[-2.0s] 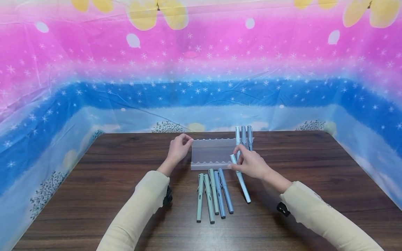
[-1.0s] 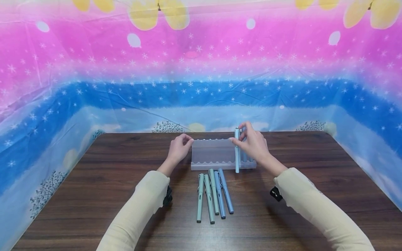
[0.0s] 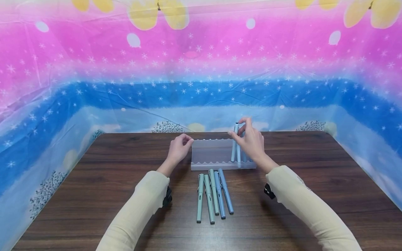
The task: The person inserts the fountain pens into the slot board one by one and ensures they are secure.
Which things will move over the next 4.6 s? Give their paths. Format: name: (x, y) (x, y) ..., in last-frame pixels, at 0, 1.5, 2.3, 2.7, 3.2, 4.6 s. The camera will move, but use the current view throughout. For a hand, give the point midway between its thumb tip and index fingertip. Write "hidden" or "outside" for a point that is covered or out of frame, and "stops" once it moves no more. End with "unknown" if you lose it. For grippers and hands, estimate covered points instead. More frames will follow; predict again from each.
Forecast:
right hand: (229, 127) (227, 133) (226, 132) (228, 132) (225, 147) (215, 173)

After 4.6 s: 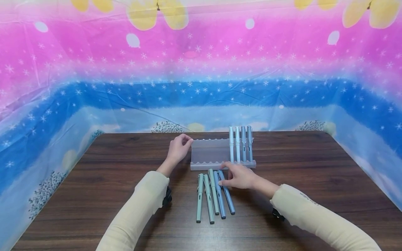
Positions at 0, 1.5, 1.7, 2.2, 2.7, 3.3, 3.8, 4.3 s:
blue fountain pen: (227, 192) (241, 192) (240, 191) (237, 183) (234, 171) (232, 156) (230, 146) (228, 142)
right hand: (215, 173) (223, 173) (223, 171) (223, 163) (223, 152) (224, 139) (225, 130) (224, 128)

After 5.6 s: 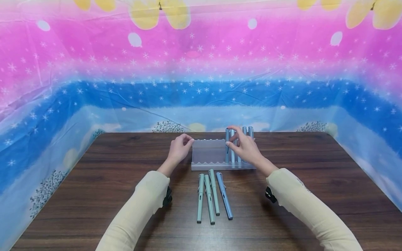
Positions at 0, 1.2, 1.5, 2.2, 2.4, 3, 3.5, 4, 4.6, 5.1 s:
blue fountain pen: (225, 196) (225, 196) (225, 196) (225, 196) (225, 196) (225, 196) (225, 196) (225, 196) (232, 196) (234, 196)
right hand: (222, 135) (221, 133) (221, 133) (221, 138) (221, 143) (219, 156) (218, 166) (215, 172) (216, 174) (217, 177)

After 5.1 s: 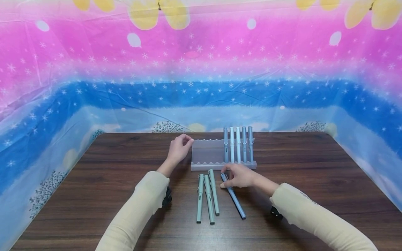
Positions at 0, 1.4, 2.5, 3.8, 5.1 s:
blue fountain pen: (234, 196) (232, 180) (229, 155) (224, 141) (221, 146)
right hand: (217, 177) (217, 160) (219, 137) (217, 125) (213, 131)

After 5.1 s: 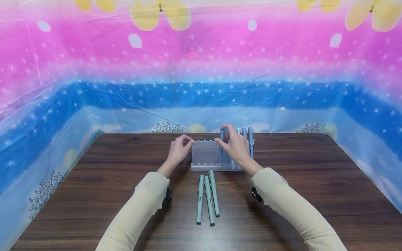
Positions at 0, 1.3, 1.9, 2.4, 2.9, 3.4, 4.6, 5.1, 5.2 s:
green fountain pen: (214, 193) (214, 193) (214, 193) (214, 193) (214, 193) (214, 193) (215, 194) (222, 197) (222, 197)
right hand: (214, 132) (215, 134) (215, 133) (214, 141) (211, 154) (209, 163) (205, 174) (208, 177) (208, 177)

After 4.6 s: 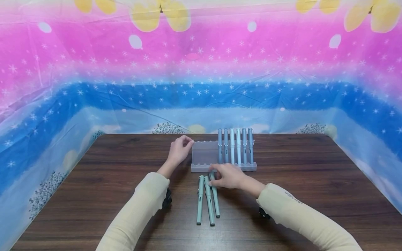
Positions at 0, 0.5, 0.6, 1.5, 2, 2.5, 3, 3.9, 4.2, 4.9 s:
green fountain pen: (215, 195) (222, 198) (222, 198) (225, 190) (222, 178) (220, 165) (220, 155) (218, 144) (216, 146) (215, 148)
right hand: (204, 174) (208, 178) (208, 178) (211, 169) (211, 157) (212, 146) (213, 138) (214, 130) (213, 133) (210, 134)

